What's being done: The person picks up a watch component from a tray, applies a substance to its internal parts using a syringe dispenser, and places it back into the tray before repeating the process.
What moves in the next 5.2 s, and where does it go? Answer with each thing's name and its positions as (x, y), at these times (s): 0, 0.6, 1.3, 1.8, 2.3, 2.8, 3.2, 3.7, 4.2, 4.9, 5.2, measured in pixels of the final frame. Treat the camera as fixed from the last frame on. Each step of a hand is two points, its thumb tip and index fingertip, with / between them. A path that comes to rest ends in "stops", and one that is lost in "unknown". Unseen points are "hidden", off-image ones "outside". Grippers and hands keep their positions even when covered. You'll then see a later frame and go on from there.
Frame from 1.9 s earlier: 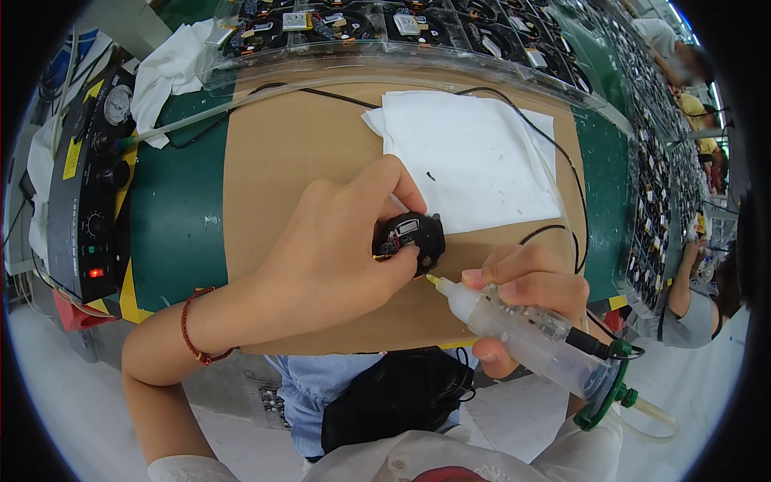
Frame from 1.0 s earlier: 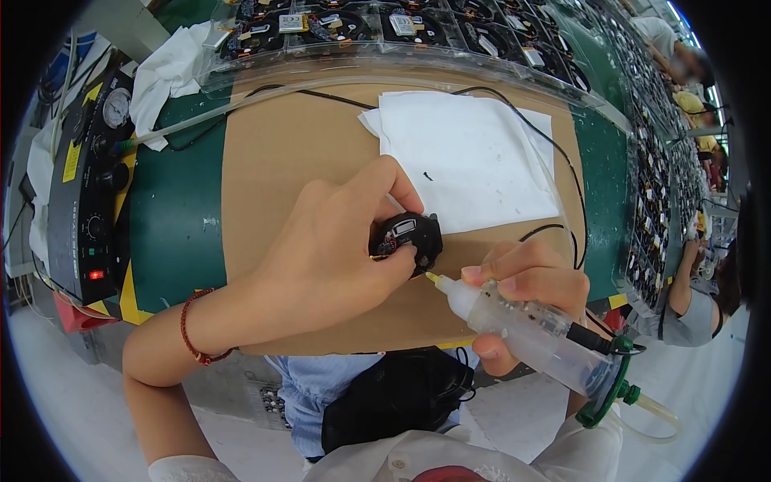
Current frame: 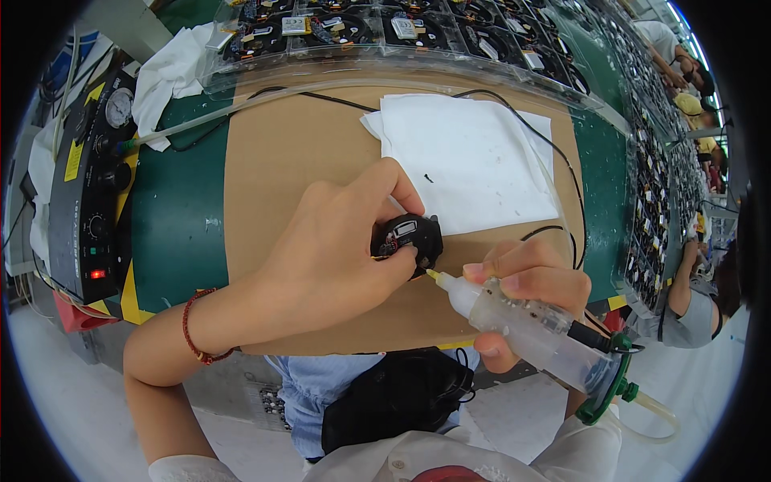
clear glue syringe with green cap: (536, 335) (535, 334) (556, 316) (541, 311) (544, 310) (544, 311) (540, 312) (541, 314) (569, 195) (569, 180) (568, 182)
black round watch case: (410, 243) (408, 242) (411, 243) (410, 244) (410, 243) (409, 243) (410, 242) (406, 243) (384, 234) stops
left hand: (399, 250)/(403, 214) (399, 250)/(402, 212) (404, 246)/(404, 213) (402, 251)/(404, 210) (400, 251)/(403, 213) (400, 251)/(404, 213) (401, 249)/(404, 211) (396, 250)/(399, 212) (378, 239)/(381, 203) (371, 232)/(375, 198) (370, 232)/(372, 196)
right hand: (459, 354)/(509, 282) (456, 350)/(506, 283) (480, 334)/(539, 267) (463, 318)/(522, 251) (470, 320)/(529, 252) (467, 315)/(525, 249) (465, 315)/(523, 249) (464, 320)/(521, 254) (533, 181)/(557, 161) (533, 168)/(550, 147) (530, 165)/(554, 149)

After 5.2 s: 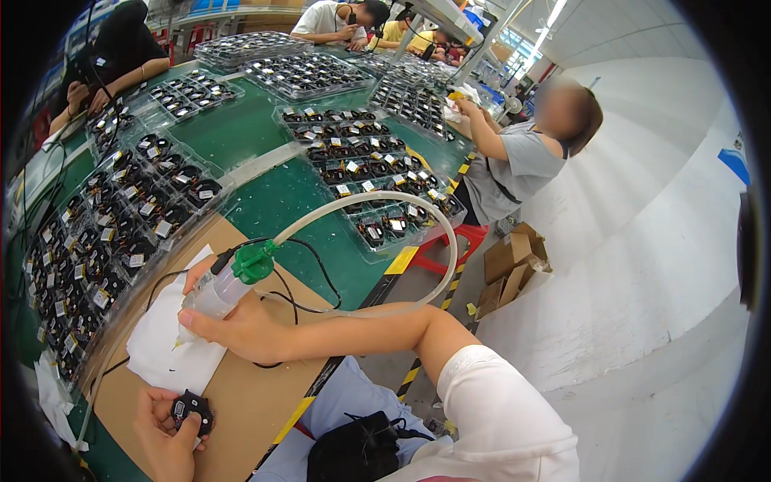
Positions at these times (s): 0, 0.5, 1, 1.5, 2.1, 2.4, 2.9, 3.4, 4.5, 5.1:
clear glue syringe with green cap: (219, 292) (217, 293) (219, 298) (231, 288) (236, 291) (226, 314) (225, 320) (205, 307) (234, 284) (251, 319)
black round watch case: (193, 413) (192, 413) (193, 415) (195, 406) (124, 361) (64, 268) (68, 236) hidden hidden hidden
black round watch case: hidden hidden hidden hidden hidden hidden hidden hidden (215, 415) (220, 397)
left hand: (190, 417)/(170, 400) (190, 418)/(170, 401) (194, 420)/(172, 401) (199, 413)/(181, 396) (158, 380)/(110, 339) (83, 279)/(59, 251) (76, 240)/(66, 213) (64, 220)/(53, 222) (198, 403)/(191, 384) (236, 422)/(205, 378)
right hand: (186, 319)/(192, 289) (185, 321)/(190, 289) (186, 326)/(191, 295) (193, 303)/(199, 273) (202, 311)/(206, 284) (198, 339)/(195, 307) (196, 353)/(193, 316) (177, 344)/(182, 315) (187, 313)/(193, 279) (233, 350)/(224, 288)

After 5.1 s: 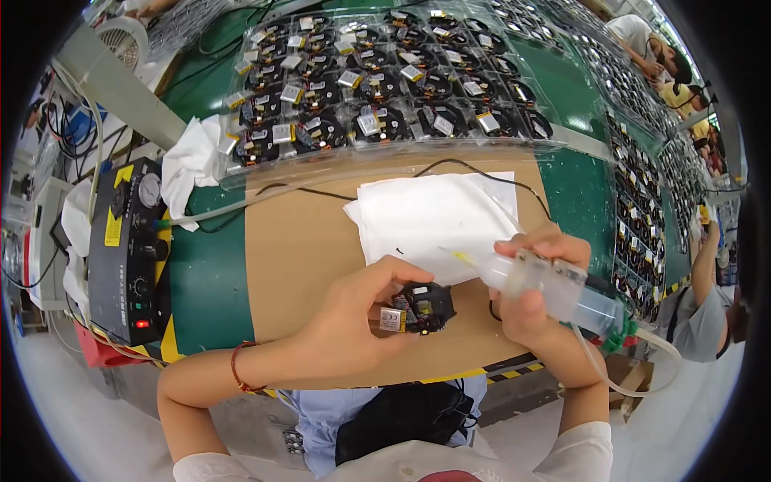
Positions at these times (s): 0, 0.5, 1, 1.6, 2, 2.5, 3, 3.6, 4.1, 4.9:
clear glue syringe with green cap: (548, 293) (497, 360) (476, 377) stops
right hand: (510, 302)/(539, 241) (446, 382)/(474, 326) (429, 386)/(459, 346) (427, 384)/(460, 349) (429, 386)/(462, 351) (427, 381)/(461, 348) (421, 377)/(453, 353) (424, 378)/(456, 351) stops

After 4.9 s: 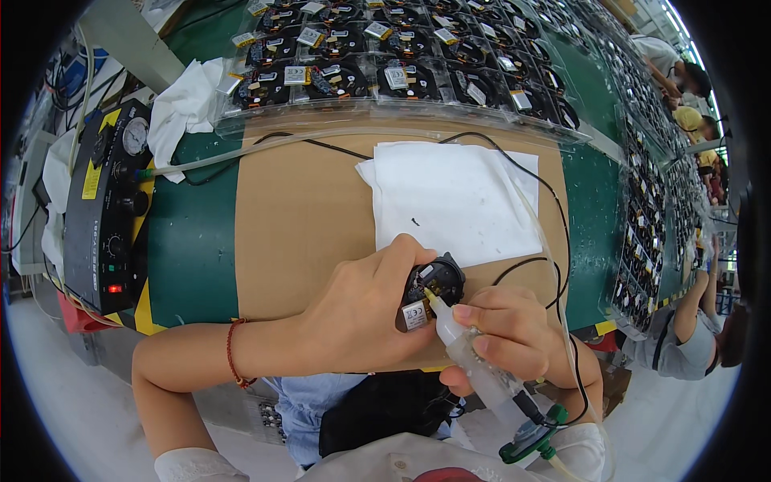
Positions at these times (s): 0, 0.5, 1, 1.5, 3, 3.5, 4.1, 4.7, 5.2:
clear glue syringe with green cap: (488, 371) (490, 371) (491, 371) (510, 357) (520, 345) (527, 341) stops
left hand: (430, 317)/(425, 261) (425, 314)/(427, 259) (423, 314)/(425, 259) (415, 313)/(421, 254) stops
right hand: (435, 372)/(479, 342) (436, 375)/(481, 342) (438, 370)/(480, 339) (453, 371)/(498, 317) (452, 357)/(508, 300) (460, 353)/(514, 296) (464, 349)/(521, 292) stops

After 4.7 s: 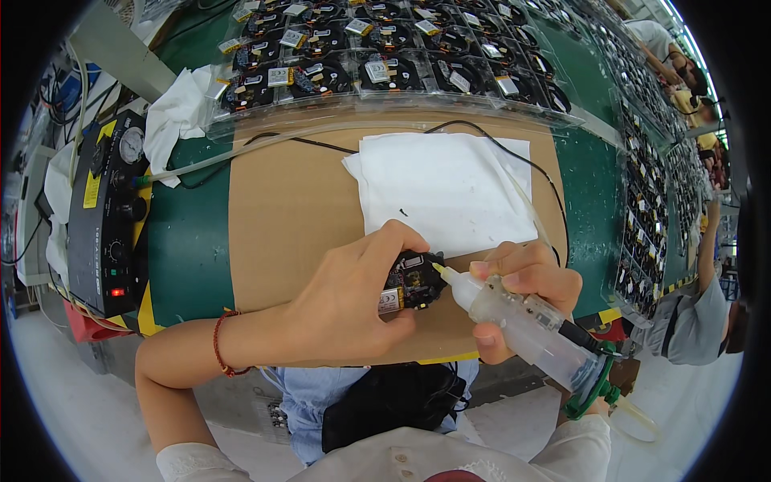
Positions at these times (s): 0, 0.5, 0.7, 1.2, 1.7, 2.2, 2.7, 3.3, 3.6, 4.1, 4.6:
clear glue syringe with green cap: (525, 328) (524, 325) (524, 327) (525, 325) (519, 327) (533, 314) (538, 314) (561, 242) (577, 180) (574, 155) (574, 159)
black round watch case: (413, 280) (413, 279) (412, 281) (414, 282) (414, 282) (414, 284) (413, 286) (397, 270) (402, 270) (406, 270) (401, 263)
left hand: (405, 306)/(415, 250) (410, 310)/(418, 249) (410, 311)/(420, 250) (409, 310)/(423, 251) (403, 306)/(422, 254) (402, 306)/(420, 255) (402, 311)/(418, 260) (396, 294)/(398, 246) (402, 305)/(405, 242) (409, 290)/(405, 241) (403, 280)/(399, 238)
right hand: (458, 340)/(510, 278) (457, 336)/(511, 278) (456, 336)/(510, 278) (453, 343)/(506, 277) (450, 347)/(503, 275) (457, 337)/(510, 264) (464, 331)/(512, 258) (514, 228)/(533, 203) (553, 155)/(562, 152) (565, 131)/(559, 134) (559, 138)/(553, 139)

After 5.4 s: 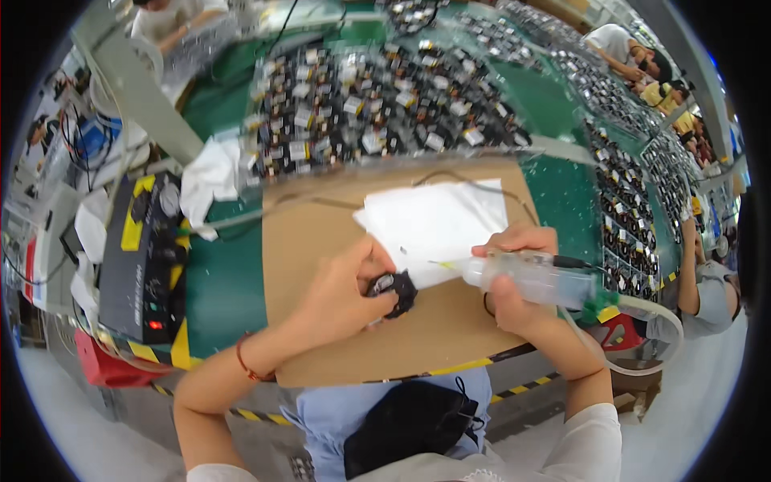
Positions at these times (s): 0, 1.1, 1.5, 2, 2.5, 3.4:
clear glue syringe with green cap: (538, 282) (478, 350) stops
right hand: (492, 280)/(506, 241) (433, 371)/(456, 318) (431, 370)/(455, 317) (429, 366)/(452, 311) (432, 370)/(453, 318) (432, 374)/(451, 320)

